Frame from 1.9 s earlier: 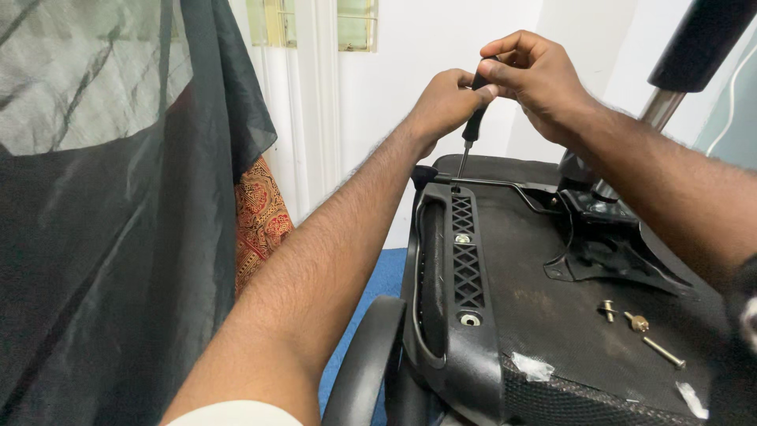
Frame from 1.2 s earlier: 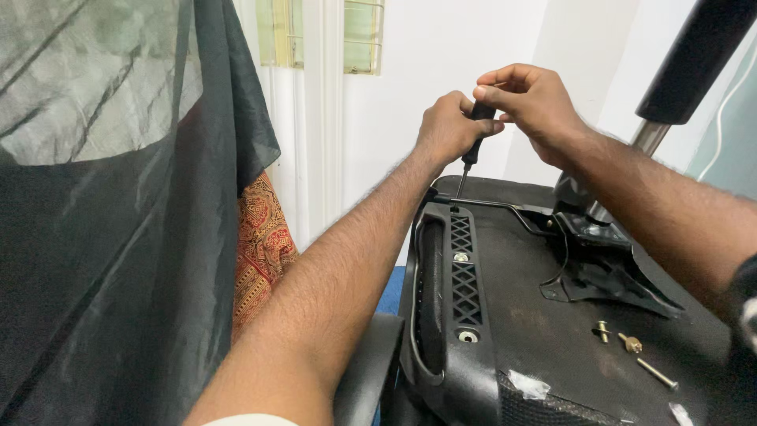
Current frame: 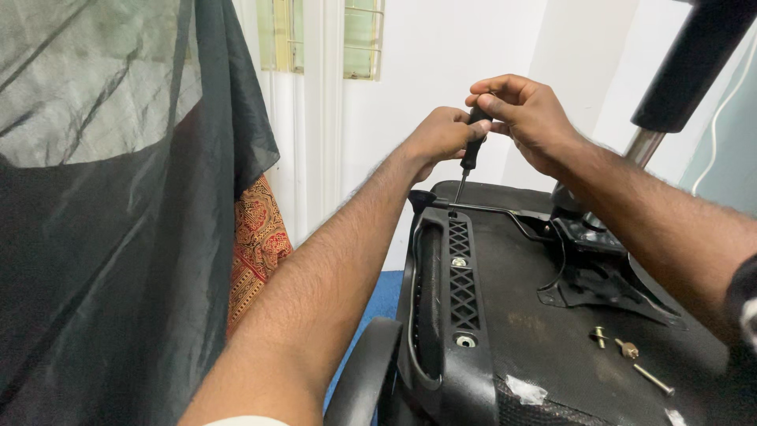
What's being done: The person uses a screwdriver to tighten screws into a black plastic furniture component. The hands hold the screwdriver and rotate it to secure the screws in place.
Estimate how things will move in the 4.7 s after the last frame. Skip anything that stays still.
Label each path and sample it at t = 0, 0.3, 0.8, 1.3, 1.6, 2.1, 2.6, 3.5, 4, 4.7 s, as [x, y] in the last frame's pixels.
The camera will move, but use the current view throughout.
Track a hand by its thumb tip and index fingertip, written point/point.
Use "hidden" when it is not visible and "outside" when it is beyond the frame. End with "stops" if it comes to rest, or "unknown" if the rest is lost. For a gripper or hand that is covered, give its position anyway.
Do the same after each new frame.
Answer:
left hand: [490, 126]/[484, 137] [488, 135]/[476, 141] [492, 142]/[465, 136] [486, 143]/[480, 146] [493, 151]/[465, 143] [484, 150]/[479, 143] [496, 154]/[468, 136] [479, 153]/[469, 147] [479, 152]/[457, 135] [485, 159]/[465, 155]
right hand: [483, 100]/[475, 93] [491, 96]/[480, 87] [484, 109]/[475, 98] [479, 104]/[473, 96] [485, 105]/[475, 93] [467, 109]/[470, 93] [492, 110]/[481, 93] [483, 102]/[478, 94] [475, 96]/[475, 91] [488, 100]/[482, 90]

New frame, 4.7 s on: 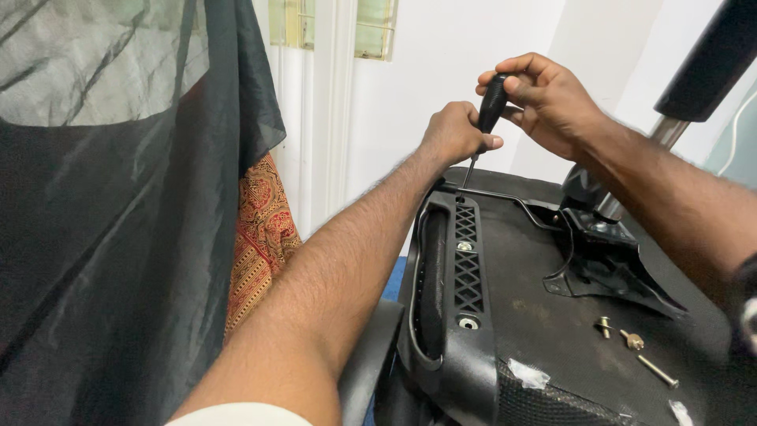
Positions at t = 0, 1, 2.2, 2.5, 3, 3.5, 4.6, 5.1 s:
left hand: [497, 144]/[476, 139] [494, 135]/[487, 134] [494, 130]/[486, 130] [498, 134]/[480, 133] [501, 140]/[476, 141] [491, 134]/[487, 133] [499, 136]/[469, 124] [488, 133]/[484, 135]

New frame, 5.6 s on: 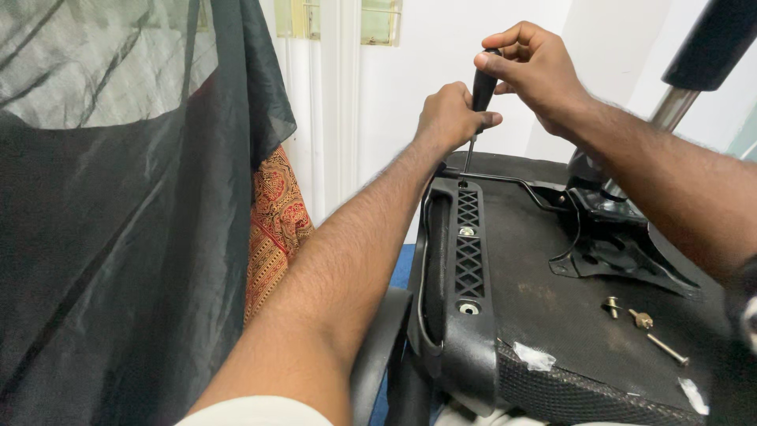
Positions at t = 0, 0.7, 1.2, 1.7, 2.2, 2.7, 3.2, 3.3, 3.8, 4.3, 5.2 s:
left hand: [499, 121]/[469, 116] [488, 128]/[482, 128] [495, 137]/[468, 127] [504, 130]/[482, 108] [497, 122]/[489, 120] [502, 124]/[474, 109] [493, 115]/[494, 119] [492, 120]/[485, 125] [502, 122]/[474, 113] [491, 121]/[487, 127] [491, 116]/[491, 124]
right hand: [487, 61]/[488, 49] [507, 58]/[499, 47] [491, 59]/[490, 54] [506, 57]/[509, 52] [501, 57]/[504, 52] [489, 57]/[495, 43] [495, 53]/[504, 45] [497, 55]/[501, 46] [487, 43]/[486, 45] [498, 53]/[488, 49] [503, 49]/[499, 38]

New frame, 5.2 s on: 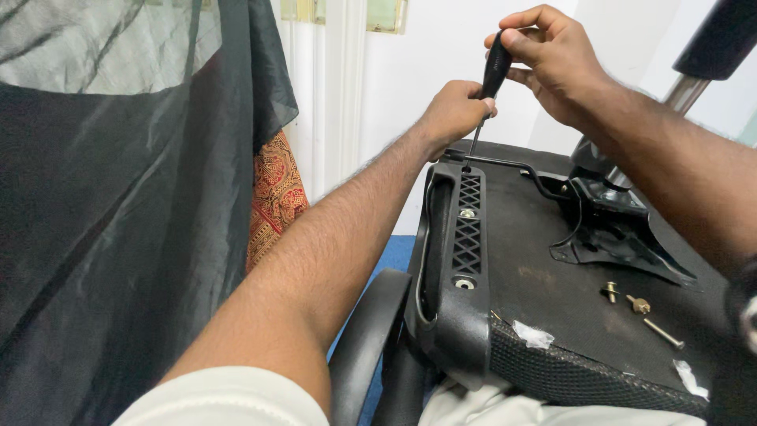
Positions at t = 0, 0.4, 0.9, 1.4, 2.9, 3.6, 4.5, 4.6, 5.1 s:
left hand: [493, 104]/[494, 112] [504, 112]/[478, 111] [496, 99]/[492, 98] [493, 114]/[468, 106] [498, 101]/[493, 102] [501, 96]/[493, 99] [497, 106]/[489, 101] stops
right hand: [508, 34]/[504, 23] [514, 32]/[494, 30] [499, 33]/[488, 31] [497, 33]/[489, 37] [500, 34]/[487, 34] [511, 39]/[503, 36] [515, 38]/[504, 27] stops

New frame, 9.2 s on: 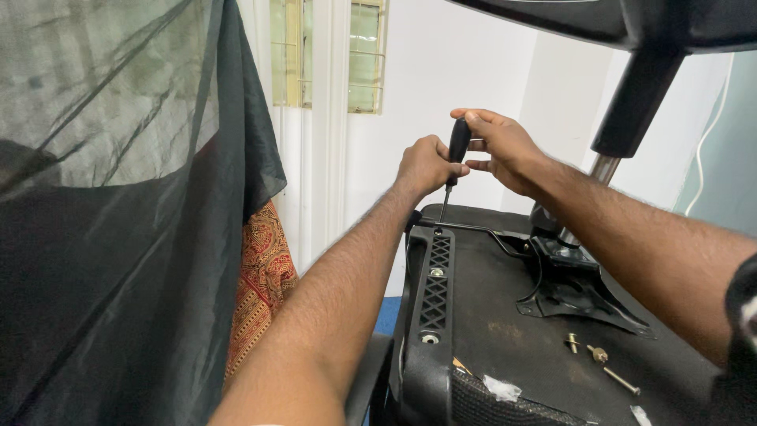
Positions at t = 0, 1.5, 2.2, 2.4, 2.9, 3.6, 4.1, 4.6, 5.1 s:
left hand: [464, 171]/[444, 163] [464, 174]/[462, 171] [470, 179]/[443, 169] [464, 169]/[461, 167] [470, 175]/[448, 167] [461, 172]/[455, 169] [470, 176]/[447, 167] [466, 176]/[447, 174] [467, 174]/[463, 172]
right hand: [472, 116]/[453, 120] [466, 117]/[451, 122] [460, 123]/[469, 117] [466, 123]/[457, 121] [463, 118]/[467, 116] [475, 123]/[457, 113] [465, 122]/[463, 118] [466, 118]/[458, 112] [467, 123]/[458, 113]

